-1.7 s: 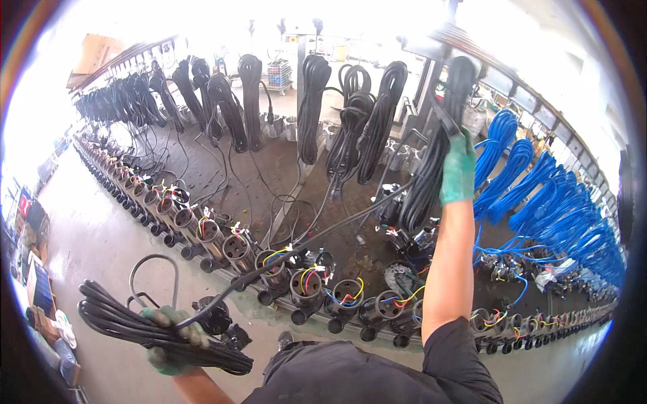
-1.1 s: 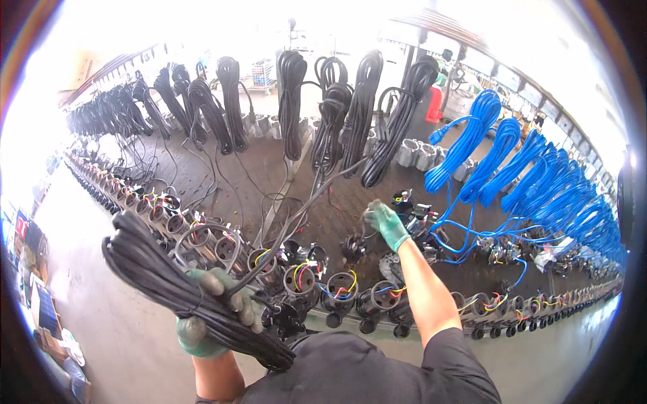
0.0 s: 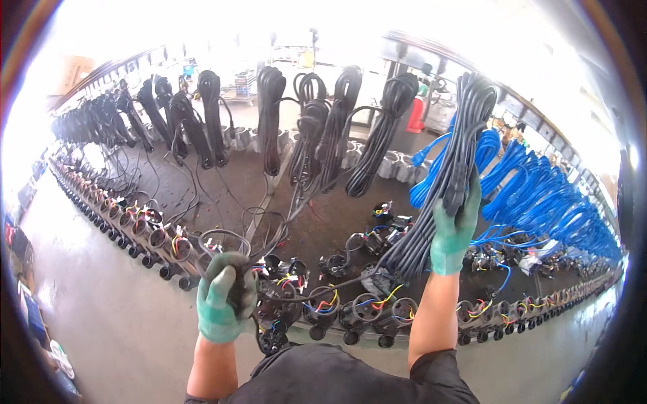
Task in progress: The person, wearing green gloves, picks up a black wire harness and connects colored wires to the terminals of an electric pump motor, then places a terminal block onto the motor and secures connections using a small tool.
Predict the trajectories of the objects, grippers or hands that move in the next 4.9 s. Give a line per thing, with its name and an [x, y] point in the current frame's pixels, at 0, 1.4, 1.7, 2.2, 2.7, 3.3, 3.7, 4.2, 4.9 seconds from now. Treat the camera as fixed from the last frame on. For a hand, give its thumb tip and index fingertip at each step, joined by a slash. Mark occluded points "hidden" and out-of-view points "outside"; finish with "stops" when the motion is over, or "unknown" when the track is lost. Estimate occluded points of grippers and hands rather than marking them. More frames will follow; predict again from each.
black coiled power cord: [450, 182] [427, 165] stops
black pump cap with wires: [273, 333] hidden [231, 317] [224, 320] [220, 323] [281, 382] outside [313, 396] [320, 399]
black pump cap with wires: [278, 303] [261, 284] [245, 294] [240, 299] [236, 303] [271, 360] hidden hidden [335, 399]
left hand: [228, 269]/[241, 258] [242, 343]/[271, 335] [203, 308]/[233, 298] [199, 327]/[235, 330] [195, 363]/[210, 375] [273, 387]/[275, 346] [336, 395]/[355, 364] [327, 379]/[336, 377] [277, 381]/[275, 384]
right hand: [442, 191]/[472, 164] [309, 265]/[286, 260] [407, 240]/[363, 243] [289, 314]/[272, 279] [262, 351]/[251, 329] [350, 385]/[326, 377] [354, 383]/[339, 377] [336, 369]/[331, 360] outside

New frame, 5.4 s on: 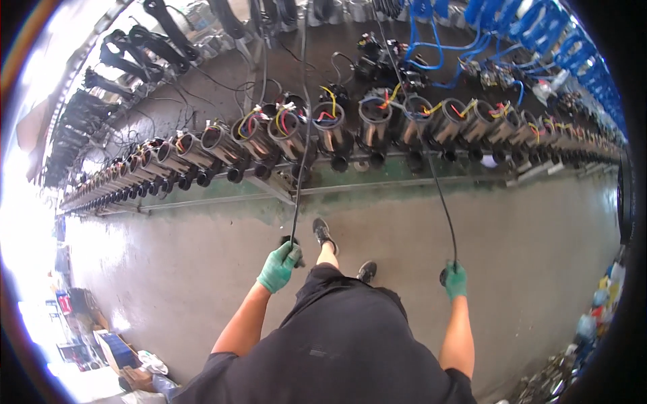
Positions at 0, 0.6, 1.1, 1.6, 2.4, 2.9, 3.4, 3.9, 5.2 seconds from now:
black pump cap with wires: [334, 96] [334, 96] hidden hidden [340, 81] [381, 104] [424, 73] [315, 86] [295, 85]
black pump cap with wires: [291, 250] [251, 150] hidden hidden hidden hidden hidden hidden hidden
black pump cap with wires: [448, 276] [444, 39] hidden hidden hidden hidden hidden hidden hidden

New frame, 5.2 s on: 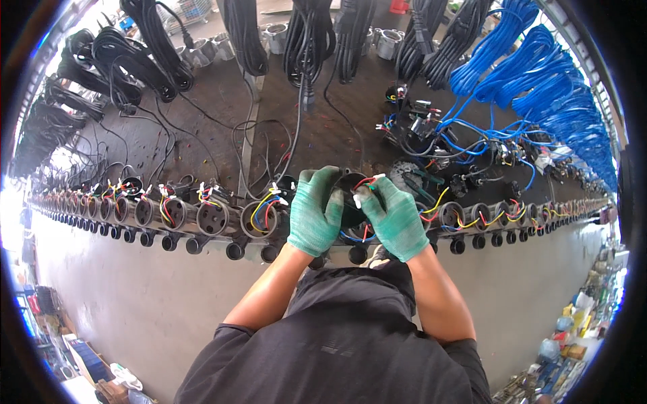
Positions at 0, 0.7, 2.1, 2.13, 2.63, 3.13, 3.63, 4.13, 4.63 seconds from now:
black pump cap with wires: [351, 194] [402, 190] [346, 164] [346, 166] [352, 173] [345, 180] [350, 158] [363, 153] [363, 153]
left hand: [340, 192]/[337, 170] [316, 188]/[312, 161] [328, 170]/[324, 161] [327, 170]/[323, 160] [331, 173]/[331, 164] [331, 176]/[332, 169] [332, 151]/[323, 140] [357, 187]/[360, 180] [361, 196]/[363, 189]
right hand: [361, 191]/[366, 188] [387, 191]/[383, 208] [376, 179]/[377, 171] [380, 180]/[379, 173] [372, 196]/[369, 178] [362, 206]/[366, 214] [370, 175]/[369, 173] [358, 180]/[359, 175] [383, 216]/[382, 205]

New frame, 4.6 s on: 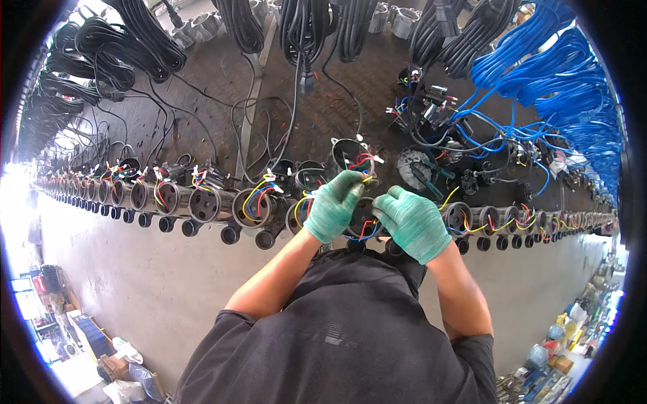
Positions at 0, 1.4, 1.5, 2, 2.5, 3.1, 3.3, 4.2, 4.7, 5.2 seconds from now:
left hand: [360, 188]/[364, 179] [367, 202]/[375, 195] [366, 202]/[373, 195] [371, 210]/[374, 200] [370, 210]/[373, 203] [371, 210]/[374, 204] [370, 208]/[374, 202] [367, 212]/[370, 199] [363, 209]/[366, 201] [363, 208]/[365, 201]
right hand: [382, 213]/[383, 200] [391, 202]/[386, 194] [389, 203]/[385, 195] [383, 204]/[383, 198] [388, 206]/[385, 201] [386, 209]/[381, 216] [383, 210]/[383, 203] [379, 207]/[379, 201] [428, 169]/[422, 165] [411, 167]/[410, 165]

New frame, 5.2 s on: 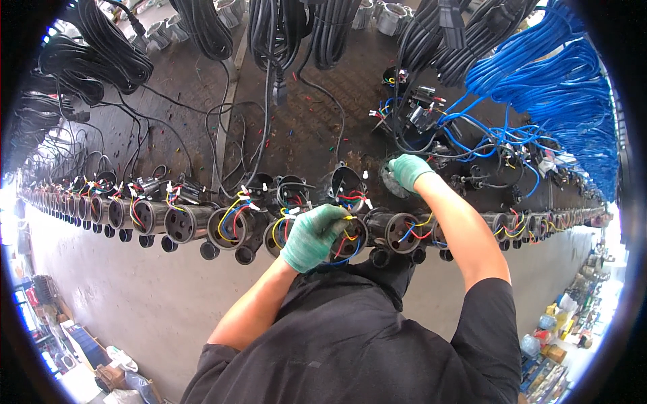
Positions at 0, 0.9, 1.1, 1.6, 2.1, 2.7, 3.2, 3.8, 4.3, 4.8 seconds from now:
green-handled crimping pliers: [413, 186] [413, 186] [413, 186] [410, 184] [407, 183] [426, 182] [429, 179] [372, 239] [364, 237] [364, 245]
small white crimp cap: hidden [366, 214] [360, 215] [351, 217] [353, 217] [352, 214] [353, 213] [355, 214] hidden hidden
right hand: [396, 173]/[394, 170] [363, 219]/[365, 211] [358, 219]/[360, 212] [395, 179]/[395, 169] [414, 201]/[412, 161] [440, 194]/[429, 158] [442, 196]/[442, 155] [375, 260]/[386, 219] [371, 249]/[376, 217] [380, 269]/[373, 210]

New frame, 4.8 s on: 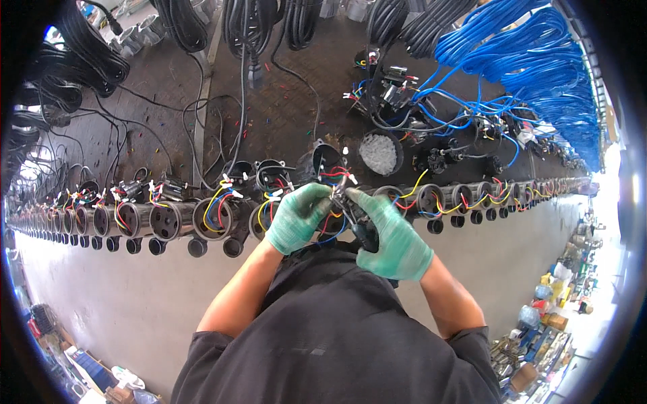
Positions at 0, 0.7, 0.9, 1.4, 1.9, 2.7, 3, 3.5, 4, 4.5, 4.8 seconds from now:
green-handled crimping pliers: [354, 215] [433, 197] [436, 206] stops
left hand: [331, 202]/[334, 194] [330, 209]/[330, 206] [327, 212]/[329, 205] [333, 194]/[330, 193] [329, 189]/[333, 181] [333, 189]/[335, 181] [333, 189]/[335, 182] [336, 188]/[336, 181] [338, 192]/[339, 183] stops
right hand: [372, 243]/[359, 184] [430, 195]/[438, 175] [366, 202]/[364, 185] [349, 198]/[352, 196] [347, 208]/[350, 204] [352, 211]/[345, 210] [365, 181]/[355, 184] [386, 186]/[386, 182] [357, 192]/[354, 180] [351, 187]/[351, 182] [351, 190]/[347, 197]

